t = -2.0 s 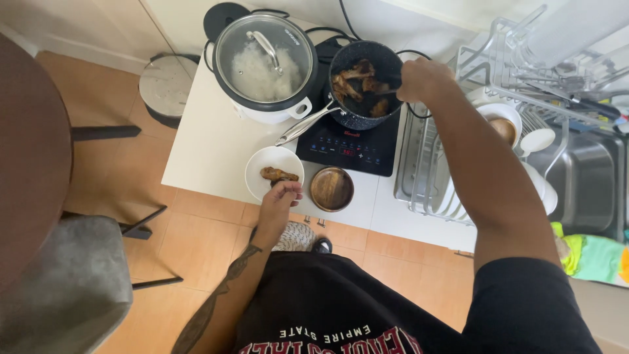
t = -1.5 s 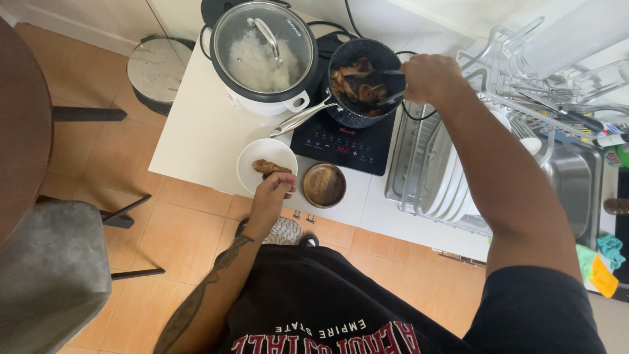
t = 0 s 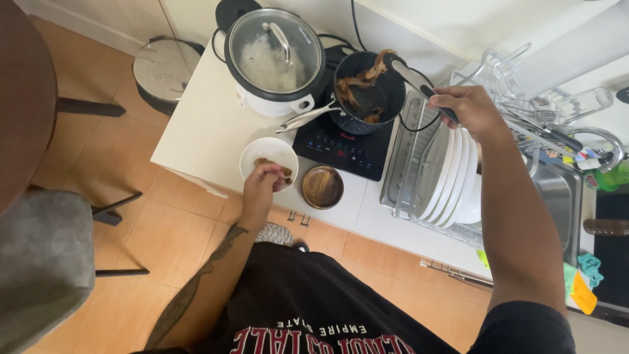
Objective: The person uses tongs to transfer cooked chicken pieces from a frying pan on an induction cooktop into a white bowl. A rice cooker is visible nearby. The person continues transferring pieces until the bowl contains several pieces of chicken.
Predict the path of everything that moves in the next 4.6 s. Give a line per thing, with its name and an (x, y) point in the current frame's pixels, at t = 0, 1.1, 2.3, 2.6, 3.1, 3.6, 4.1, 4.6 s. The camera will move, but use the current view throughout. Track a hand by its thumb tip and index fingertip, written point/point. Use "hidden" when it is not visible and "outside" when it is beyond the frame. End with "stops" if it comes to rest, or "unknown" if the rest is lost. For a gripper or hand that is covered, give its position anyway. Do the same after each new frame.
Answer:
metal tongs with black tips: (421, 86) (308, 169) (421, 86) (384, 72) (363, 70) (398, 86) (384, 92) (386, 74)
white bowl: (269, 163) (275, 162) (314, 169) (334, 150) (329, 157) (334, 161) (332, 162) (325, 162)
golden chicken drumstick: (378, 66) (274, 156) (333, 144) stops
browned chicken drumstick: (359, 82) (359, 82) (359, 82) (359, 82) (352, 67) (374, 78) (376, 82) (362, 65)
left hand: (274, 176)/(280, 170) (262, 186)/(246, 168) (292, 190)/(285, 163) (314, 170)/(306, 148) (310, 175)/(301, 153) (313, 176)/(306, 154) (311, 178)/(303, 154) (304, 180)/(297, 158)
right hand: (434, 100)/(431, 93) (325, 187)/(326, 166) (424, 105)/(442, 97) (401, 90)/(404, 66) (379, 80)/(381, 70) (414, 96)/(424, 90) (401, 101)/(405, 94) (404, 88)/(409, 84)

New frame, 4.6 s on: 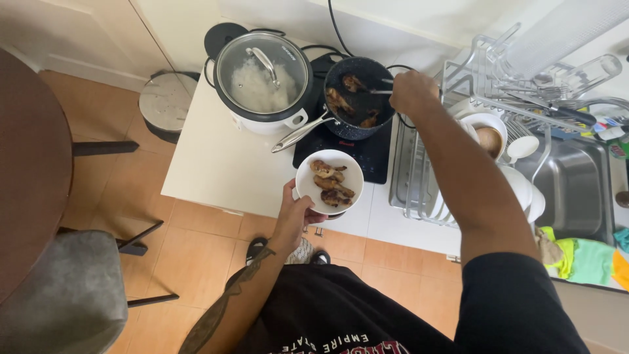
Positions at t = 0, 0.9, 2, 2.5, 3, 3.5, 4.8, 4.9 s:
metal tongs with black tips: (379, 88) (381, 112) (369, 107) (377, 100) (374, 93) (361, 107) (354, 110) (358, 111)
right hand: (398, 99)/(404, 93) (385, 111)/(390, 125) (387, 120)/(392, 109) (391, 116)/(401, 113) (395, 111)/(400, 99) (382, 124)/(390, 119) (364, 124)/(377, 119) (363, 126)/(376, 119)

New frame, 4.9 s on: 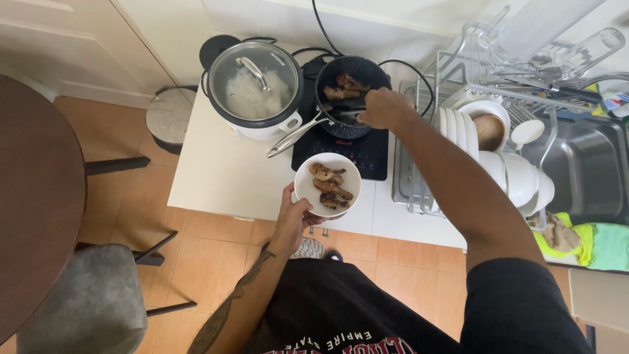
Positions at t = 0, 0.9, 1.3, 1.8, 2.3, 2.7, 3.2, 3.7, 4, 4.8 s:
metal tongs with black tips: (352, 108) (353, 96) (371, 96) (372, 85) (367, 90) (378, 73) (366, 100) (368, 81) (371, 91) (374, 87)
dark browned chicken piece: (362, 120) (362, 120) (362, 120) (358, 113) (356, 110) (357, 96) (350, 93) (350, 102) (354, 107) (359, 119)
right hand: (358, 122)/(371, 114) (366, 112)/(373, 109) (393, 94)/(395, 86) (389, 89)/(391, 80) (388, 102)/(389, 89) (398, 78)/(400, 58) (384, 113)/(392, 106) (390, 91)/(391, 83) (386, 103)/(395, 94) (393, 98)/(399, 86)

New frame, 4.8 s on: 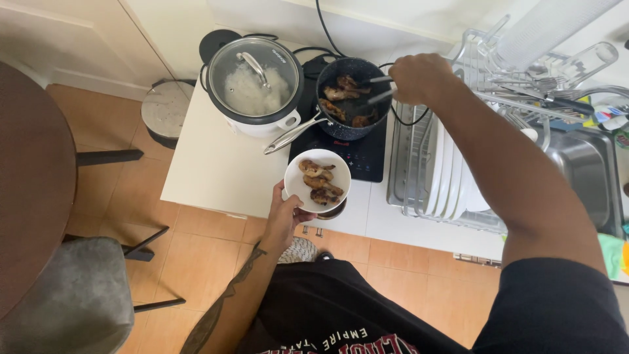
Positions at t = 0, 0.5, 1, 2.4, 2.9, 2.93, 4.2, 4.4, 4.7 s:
metal tongs with black tips: (379, 88) (366, 84) (371, 89) (366, 99) (370, 93) (370, 93) (358, 91) (361, 89) (373, 85)
browned chicken drumstick: (349, 84) (353, 88) (363, 89) stops
right hand: (398, 100)/(404, 89) (379, 92)/(393, 92) (386, 92)/(403, 89) (383, 110)/(391, 108) (390, 106)/(394, 103) (389, 105)/(395, 104) (373, 106)/(378, 94) (373, 101)/(384, 95) (387, 101)/(393, 102)

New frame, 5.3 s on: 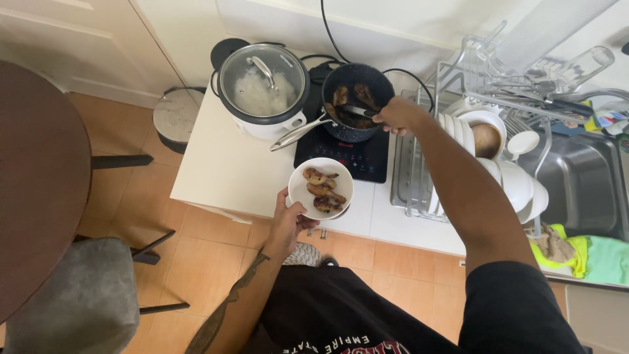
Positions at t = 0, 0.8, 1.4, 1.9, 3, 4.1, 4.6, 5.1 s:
metal tongs with black tips: (360, 112) (358, 130) (343, 213) (339, 231) (324, 220) (344, 219) (362, 216) (387, 220)
white bowl: (320, 188) (325, 194) (330, 205) (321, 216) (283, 199) (293, 196) stops
left hand: (303, 209)/(296, 189) (305, 215)/(299, 193) (306, 225)/(300, 201) (300, 244)/(291, 220) (273, 224)/(266, 201) (282, 231)/(277, 235) (328, 226)/(337, 222) (309, 228)/(304, 238)
right hand: (376, 120)/(390, 128) (370, 162)/(375, 150) (347, 244)/(352, 235) (352, 256)/(349, 228) (325, 249)/(328, 225) (341, 242)/(341, 243) (354, 239)/(350, 234) (376, 234)/(372, 235)

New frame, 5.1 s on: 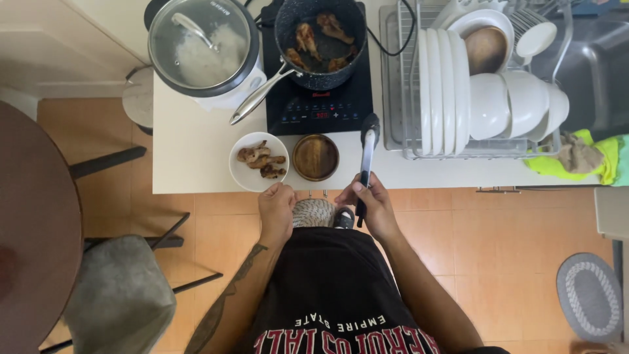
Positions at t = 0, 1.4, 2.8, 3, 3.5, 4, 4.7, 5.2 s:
metal tongs with black tips: (367, 165) (331, 178) stops
left hand: (291, 189)/(288, 200) (312, 190)/(318, 194) (306, 184)/(313, 185) (306, 183)/(309, 191) stops
right hand: (357, 183)/(353, 184) (329, 202)/(327, 201) stops

